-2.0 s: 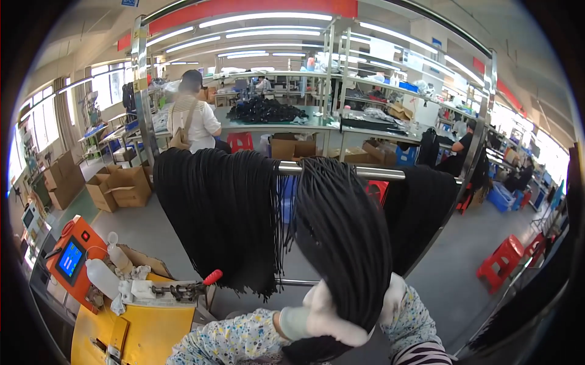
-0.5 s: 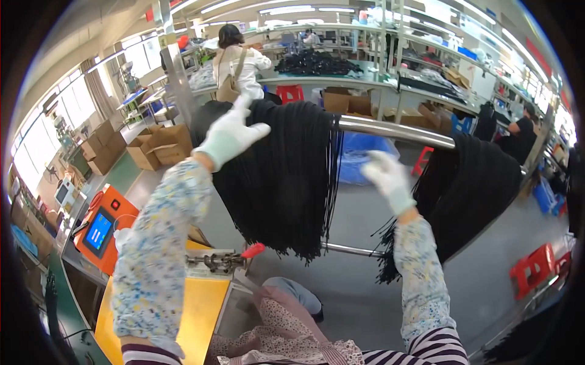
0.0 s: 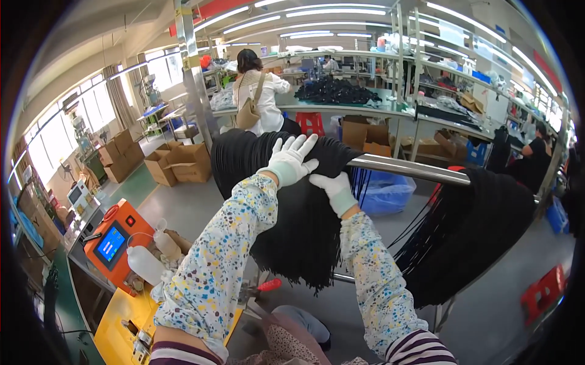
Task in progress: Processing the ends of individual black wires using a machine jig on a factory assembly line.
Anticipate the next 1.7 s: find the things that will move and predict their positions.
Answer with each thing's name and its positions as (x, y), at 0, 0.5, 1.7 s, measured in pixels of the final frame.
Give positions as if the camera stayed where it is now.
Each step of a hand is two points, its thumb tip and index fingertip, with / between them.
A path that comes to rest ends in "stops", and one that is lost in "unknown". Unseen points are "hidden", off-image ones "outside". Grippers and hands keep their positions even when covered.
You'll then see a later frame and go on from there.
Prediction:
bundle of black wires: (324, 205) (353, 203) (426, 274)
left hand: (314, 165)/(314, 138) (326, 169)/(329, 147) (311, 150)/(314, 134)
right hand: (311, 180)/(315, 172) (363, 190)/(345, 183) outside

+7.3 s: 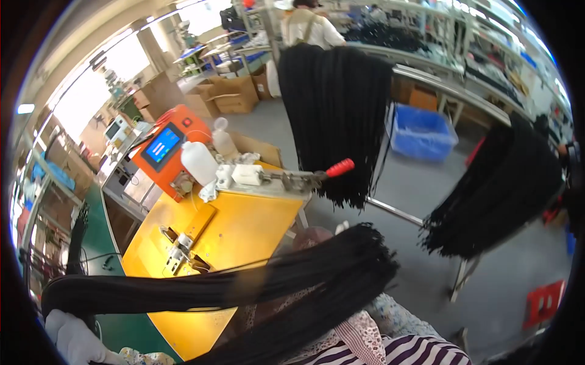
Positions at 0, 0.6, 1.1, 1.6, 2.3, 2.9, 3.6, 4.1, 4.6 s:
bundle of black wires: (201, 294) (192, 302) (101, 298) (134, 299) (115, 300) (118, 296) (118, 316) (114, 305) (116, 299)
right hand: (307, 253)/(299, 250) (234, 256)/(227, 254) (183, 266)/(179, 263) (171, 255)/(167, 252) (141, 219)/(161, 226) (140, 218)/(157, 222) (144, 194)/(152, 196) (151, 237)/(124, 239) (130, 214)/(112, 201)

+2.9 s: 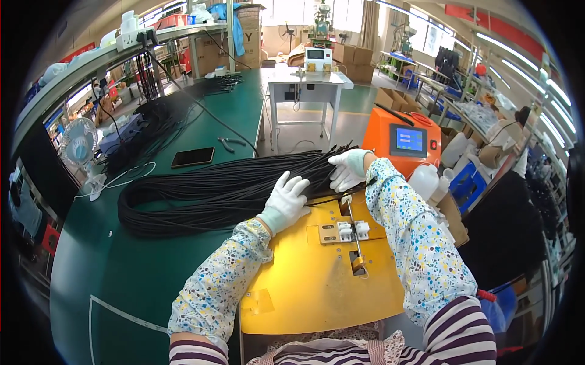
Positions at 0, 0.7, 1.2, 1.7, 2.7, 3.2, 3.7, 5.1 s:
bundle of black wires: (236, 190) (210, 199) (224, 193) (236, 194) (238, 182) stops
left hand: (306, 211)/(302, 204) (291, 189)/(284, 176) (284, 194)/(276, 175) (285, 198)/(283, 173) (263, 181)/(258, 158) (288, 194)/(287, 173) (302, 196)/(305, 186) (335, 239)/(338, 232)
right hand: (327, 162)/(332, 180) (351, 152)/(353, 161) (321, 187)/(296, 159) (339, 159)/(337, 132) (385, 191)/(390, 179) (365, 182)/(365, 175) (336, 166)/(335, 167) (345, 232)/(342, 227)

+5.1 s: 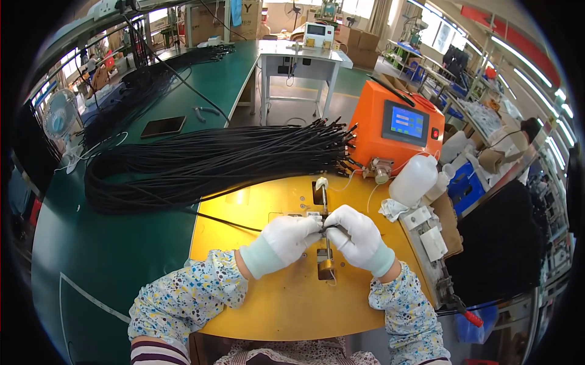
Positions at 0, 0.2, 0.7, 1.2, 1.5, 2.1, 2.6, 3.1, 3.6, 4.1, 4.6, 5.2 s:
single black wire: (224, 222) (227, 223) (224, 227) (223, 223) (223, 221) (221, 219) (220, 219) (221, 211) (192, 244) stops
single black wire: hidden hidden hidden hidden hidden hidden hidden hidden hidden (258, 139) (254, 195) (251, 199)
left hand: (318, 237)/(322, 229) (321, 240)/(324, 231) (317, 236)/(321, 226) (307, 228)/(318, 214) (297, 228)/(318, 216) (296, 229)/(317, 217) (297, 227)/(314, 213) (298, 218)/(302, 208) (312, 254)/(318, 236) (308, 207)/(312, 174) (312, 227)/(313, 215) (315, 226)/(315, 221)
right hand: (331, 231)/(327, 225) (328, 234)/(325, 227) (328, 235)/(324, 227) (336, 221)/(336, 217) (338, 221)/(335, 217) (352, 209)/(350, 202) (352, 209)/(352, 204) (358, 203)/(357, 196) (332, 152)/(334, 149) (335, 132)/(340, 128) (340, 220)/(333, 211) (340, 220)/(335, 219)

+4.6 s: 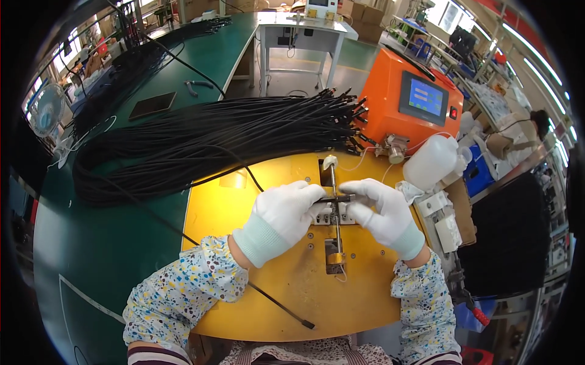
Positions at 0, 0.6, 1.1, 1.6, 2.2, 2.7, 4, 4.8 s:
single black wire: (251, 175) (253, 180) (257, 177) (257, 174) (260, 172) (257, 166) (234, 201) (234, 201)
single black wire: hidden hidden hidden hidden (268, 156) (272, 157) (229, 188) (219, 219)
single black wire: hidden hidden hidden hidden hidden hidden (261, 113) (287, 159)
left hand: (319, 211)/(321, 197) (323, 211)/(322, 205) (310, 209)/(318, 198) (303, 215)/(322, 200) (307, 213)/(320, 199) (305, 205)/(304, 197) (307, 213)/(322, 198) (322, 263)/(345, 234)
right hand: (351, 204)/(343, 193) (351, 204)/(346, 202) (347, 202)/(344, 199) (333, 141)/(332, 139) (316, 147)/(320, 145) (351, 154)/(350, 144) (311, 105)/(310, 96) (351, 222)/(341, 206)

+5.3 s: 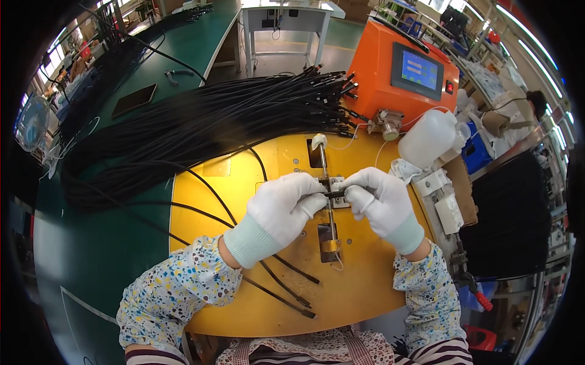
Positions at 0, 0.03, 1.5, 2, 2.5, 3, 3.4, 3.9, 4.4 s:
single black wire: (260, 162) (260, 161) (257, 155) (249, 141) (271, 287) stops
single black wire: hidden hidden hidden hidden (206, 170) (231, 178) stops
left hand: (320, 203)/(319, 190) (319, 203)/(319, 192) (298, 199)/(317, 181) (292, 192)/(294, 183) (329, 183)/(322, 120) (322, 199)/(324, 183) (297, 194)/(311, 179) (298, 199)/(316, 183) (299, 199)/(316, 183)
right hand: (349, 193)/(342, 189) (347, 193)/(341, 189) (291, 79)/(289, 71) (284, 103)/(283, 91) (294, 112)/(294, 104) (341, 197)/(332, 184) (341, 187)/(340, 182) (335, 126)/(338, 123) (359, 107)/(356, 97)

